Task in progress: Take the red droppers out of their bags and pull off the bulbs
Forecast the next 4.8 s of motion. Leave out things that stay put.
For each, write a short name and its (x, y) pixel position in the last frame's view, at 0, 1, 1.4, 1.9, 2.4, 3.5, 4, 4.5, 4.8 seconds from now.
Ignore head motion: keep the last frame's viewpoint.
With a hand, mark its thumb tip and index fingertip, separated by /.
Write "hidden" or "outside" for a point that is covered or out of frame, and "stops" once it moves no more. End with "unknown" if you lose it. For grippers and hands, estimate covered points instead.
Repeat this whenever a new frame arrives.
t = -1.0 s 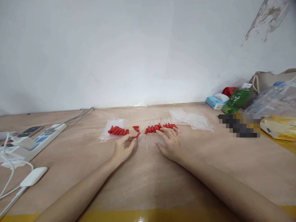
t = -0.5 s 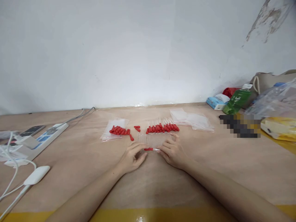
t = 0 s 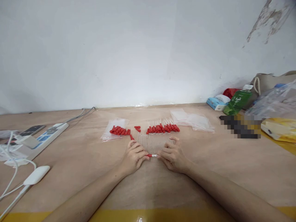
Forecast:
clear glass dropper tube: (156, 156) (166, 138) hidden hidden hidden hidden hidden hidden hidden
red rubber bulb: (148, 131) (148, 131) (148, 131) (147, 130) (147, 128) (151, 158) (133, 145) stops
clear glass dropper tube: hidden hidden hidden hidden hidden (159, 158) (178, 141) (192, 130) (178, 132)
left hand: (149, 157)/(149, 158) (135, 135)/(134, 134) (133, 137)/(133, 133) (154, 131)/(148, 131) (148, 127)/(146, 131) (150, 159)/(148, 162) (133, 147)/(134, 148) stops
right hand: (159, 155)/(159, 156) (169, 138)/(167, 139) (162, 145)/(162, 141) (160, 150)/(161, 141) (164, 144)/(161, 140) (159, 157)/(158, 158) unknown

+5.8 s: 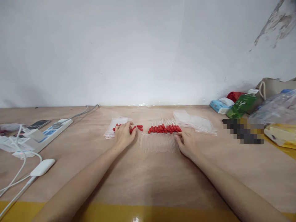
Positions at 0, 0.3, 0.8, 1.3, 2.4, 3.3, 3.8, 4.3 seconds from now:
red rubber bulb: hidden hidden hidden (139, 132) (147, 147) (139, 146) (131, 126) hidden
clear glass dropper tube: hidden hidden hidden hidden (159, 147) (166, 147) (184, 136) (177, 141)
left hand: (135, 128)/(134, 126) (136, 124)/(134, 125) (150, 130)/(147, 132) (141, 134)/(139, 136) (143, 147)/(144, 147) (140, 147)/(142, 147) (134, 126)/(132, 127) (150, 129)/(146, 130)
right hand: (177, 137)/(177, 136) (176, 136)/(176, 136) (178, 137)/(176, 134) (174, 138)/(174, 134) (167, 145)/(167, 133) (171, 150)/(167, 149) (186, 138)/(185, 138) (177, 143)/(176, 139)

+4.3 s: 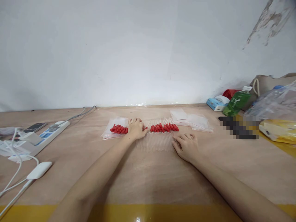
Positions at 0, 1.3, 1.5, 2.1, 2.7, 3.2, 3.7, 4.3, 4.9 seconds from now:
red rubber bulb: (146, 129) (147, 158) (147, 158) (127, 125) hidden hidden hidden hidden hidden
clear glass dropper tube: hidden (156, 158) (156, 159) (158, 141) (141, 146) hidden hidden hidden hidden
red rubber bulb: hidden hidden hidden hidden hidden hidden (149, 125) (156, 144) (157, 156)
clear glass dropper tube: hidden hidden hidden hidden hidden hidden (151, 118) (151, 147) (149, 156)
left hand: (148, 129)/(144, 130) (148, 158)/(148, 156) (147, 159)/(147, 159) (128, 127)/(130, 123) (137, 126)/(136, 127) (151, 127)/(148, 130) (147, 125)/(145, 129) (151, 149)/(152, 151) (146, 157)/(148, 157)
right hand: (174, 142)/(173, 138) (160, 157)/(160, 157) (161, 159)/(160, 159) (161, 143)/(158, 141) (141, 147)/(146, 144) (152, 142)/(155, 143) (161, 140)/(160, 141) (155, 146)/(154, 146) (159, 156)/(155, 154)

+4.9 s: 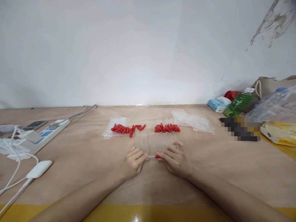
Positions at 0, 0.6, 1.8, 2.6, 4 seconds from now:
red rubber bulb: (158, 157) (181, 133) hidden hidden hidden
clear glass dropper tube: (151, 157) (135, 134) hidden hidden hidden
red rubber bulb: hidden hidden (160, 126) (163, 140) (177, 134)
clear glass dropper tube: hidden hidden hidden (153, 133) (135, 135)
left hand: (147, 158)/(149, 157) (131, 140)/(137, 133) (140, 152)/(138, 138) (138, 144)/(139, 133) (130, 142)/(135, 136)
right hand: (161, 156)/(157, 154) (181, 135)/(182, 133) (162, 130)/(160, 126) (167, 142)/(162, 140) (178, 138)/(175, 136)

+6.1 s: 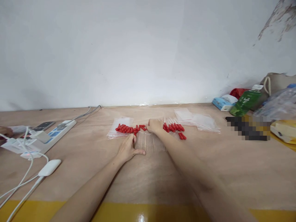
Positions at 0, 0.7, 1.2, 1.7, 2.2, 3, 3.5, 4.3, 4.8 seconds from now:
red rubber bulb: (145, 128) (173, 147) (165, 153) (167, 154) (187, 132) (187, 135) hidden hidden hidden
clear glass dropper tube: hidden (160, 146) (158, 153) (158, 154) (138, 134) hidden hidden hidden hidden
red rubber bulb: hidden hidden hidden hidden hidden hidden (172, 125) (174, 117) (166, 150)
clear glass dropper tube: hidden hidden hidden hidden hidden hidden hidden (170, 109) (159, 150)
left hand: (146, 152)/(134, 143) (151, 153)/(153, 144) (155, 154)/(156, 152) (152, 155)/(153, 155) (137, 138)/(141, 134) (145, 152)/(146, 141) (146, 154)/(144, 136) (150, 149)/(146, 133) (155, 153)/(157, 149)
right hand: (147, 125)/(149, 126) (177, 151)/(169, 148) (169, 153)/(166, 153) (171, 155)/(169, 155) (187, 134)/(185, 129) (188, 132)/(187, 134) (168, 123)/(169, 125) (174, 117)/(175, 121) (168, 151)/(168, 150)

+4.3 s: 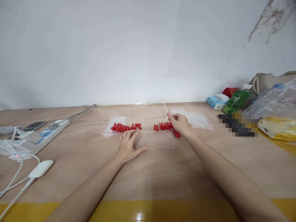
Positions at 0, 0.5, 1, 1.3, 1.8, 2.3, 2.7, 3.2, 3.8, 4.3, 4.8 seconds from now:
red rubber bulb: (169, 116) (161, 148) (161, 150) (173, 141) (185, 126) (180, 131) (179, 132) hidden hidden hidden hidden
clear glass dropper tube: (166, 108) (154, 148) (153, 150) (143, 142) (136, 134) (137, 140) hidden hidden hidden hidden hidden
glass dropper with red bulb: hidden hidden hidden hidden hidden hidden hidden (163, 125) (161, 119) (159, 146) (155, 150)
left hand: (145, 147)/(141, 132) (150, 151)/(153, 147) (149, 151)/(151, 150) (139, 145)/(142, 142) (133, 137)/(136, 137) (140, 143)/(141, 138) (139, 143)/(140, 136) (134, 140)/(131, 143) (135, 141)/(132, 143) (146, 148)/(149, 138) (148, 151)/(150, 150)
right hand: (169, 116)/(170, 120) (163, 148)/(163, 148) (163, 150)/(163, 152) (174, 142)/(171, 141) (186, 129)/(186, 126) (181, 133)/(180, 132) (181, 132)/(180, 130) (163, 126)/(162, 126) (162, 119)/(159, 119) (166, 149)/(165, 151) (162, 150)/(159, 150)

